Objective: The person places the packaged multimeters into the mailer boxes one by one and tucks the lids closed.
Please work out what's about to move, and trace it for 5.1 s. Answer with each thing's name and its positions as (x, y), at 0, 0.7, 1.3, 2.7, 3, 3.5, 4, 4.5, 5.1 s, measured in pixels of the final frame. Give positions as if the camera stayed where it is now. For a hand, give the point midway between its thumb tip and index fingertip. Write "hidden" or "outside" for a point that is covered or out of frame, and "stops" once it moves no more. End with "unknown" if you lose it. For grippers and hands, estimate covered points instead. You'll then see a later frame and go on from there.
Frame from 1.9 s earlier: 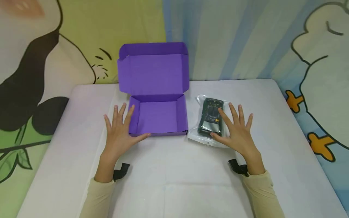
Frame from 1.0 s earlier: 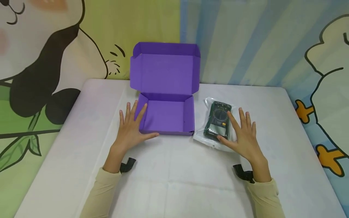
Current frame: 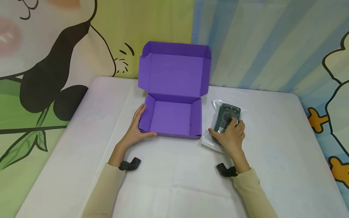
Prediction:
green multimeter in plastic bag: (226, 124) (230, 124) (233, 125) (202, 133) (195, 132) (188, 127) (184, 124) (177, 121) (171, 120)
right hand: (222, 123) (225, 122) (229, 125) (199, 138) (192, 138) (187, 133) (184, 129) (176, 126) (169, 122)

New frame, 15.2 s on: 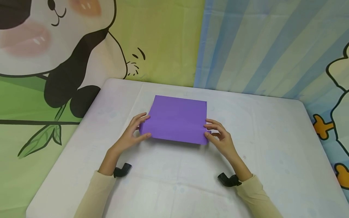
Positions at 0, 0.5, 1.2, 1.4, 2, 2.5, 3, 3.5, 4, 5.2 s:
left hand: (148, 126) (148, 129) (149, 131) (150, 132) (150, 134) (150, 134) (150, 135) (150, 133) (150, 132) (150, 130)
right hand: (204, 131) (203, 134) (203, 136) (203, 138) (201, 141) (202, 141) (203, 142) (203, 140) (203, 138) (200, 135)

